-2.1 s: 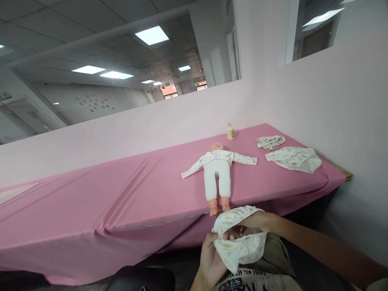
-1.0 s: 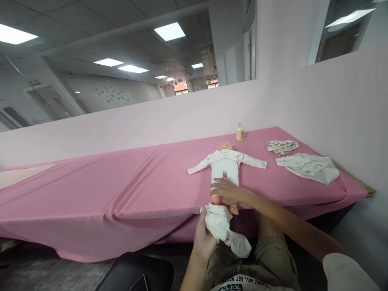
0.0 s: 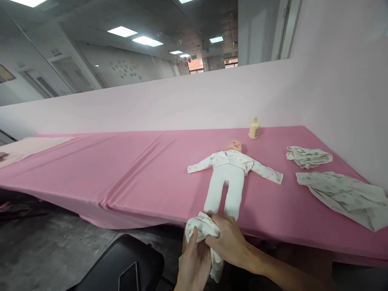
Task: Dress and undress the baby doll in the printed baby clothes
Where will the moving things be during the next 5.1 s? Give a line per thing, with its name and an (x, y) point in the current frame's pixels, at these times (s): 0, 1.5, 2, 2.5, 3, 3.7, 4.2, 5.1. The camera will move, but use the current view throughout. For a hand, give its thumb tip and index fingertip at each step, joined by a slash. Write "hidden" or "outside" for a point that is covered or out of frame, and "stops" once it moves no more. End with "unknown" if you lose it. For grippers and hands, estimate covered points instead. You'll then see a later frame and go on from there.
white printed baby pants: (204, 234) (210, 199) (214, 209) (214, 206) (206, 215) (206, 228) (212, 217) (210, 221)
baby doll: (229, 173) (221, 170) (229, 173) stops
left hand: (198, 228)/(208, 220) (205, 212)/(205, 205) (205, 204)/(201, 191) (200, 188)/(200, 189) (202, 186)/(200, 184) (221, 193)/(217, 191) (206, 182)/(205, 174) (208, 187)/(205, 188)
right hand: (211, 237)/(205, 231) (218, 185)/(217, 182) (227, 215)/(228, 193) (224, 237)/(228, 228) (206, 239)/(207, 240) (206, 253)/(206, 259) (214, 197)/(211, 188) (215, 205)/(215, 198)

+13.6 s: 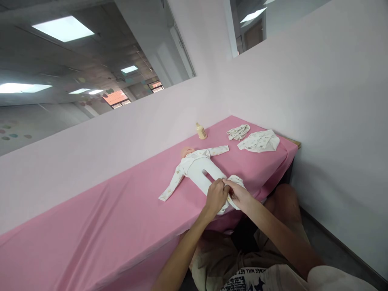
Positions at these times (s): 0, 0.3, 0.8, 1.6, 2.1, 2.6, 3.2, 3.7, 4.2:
white printed baby pants: (232, 192) (232, 190) (231, 193) (228, 194) (225, 192) (224, 191) (221, 195) (211, 195) (212, 195)
left hand: (226, 184)/(228, 188) (226, 184)/(229, 181) (224, 190)/(232, 181) (222, 187)/(227, 178) (219, 186)/(221, 174) (222, 191)/(222, 176) (207, 199)/(207, 202) (194, 187)/(194, 188) (194, 193)/(194, 195)
right hand: (222, 180)/(225, 181) (223, 182)/(225, 181) (218, 190)/(219, 186) (229, 212)/(226, 193) (232, 193)/(229, 187) (229, 182)/(226, 173) (225, 176)/(223, 176) (225, 190)/(223, 188) (220, 177)/(221, 177)

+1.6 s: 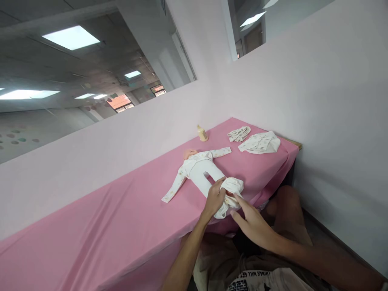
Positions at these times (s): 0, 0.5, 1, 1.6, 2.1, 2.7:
white printed baby pants: (229, 196) (226, 193) (225, 193) (223, 196) (213, 197) (213, 197)
left hand: (223, 188)/(229, 179) (221, 188)/(222, 176) (224, 193)/(223, 178) (208, 201)/(209, 204) (196, 189)/(196, 190) (196, 195)/(196, 196)
right hand: (231, 214)/(228, 194) (233, 195)/(230, 189) (230, 184)/(227, 175) (227, 178)/(225, 178) (227, 191)/(224, 189) (221, 178)/(222, 179)

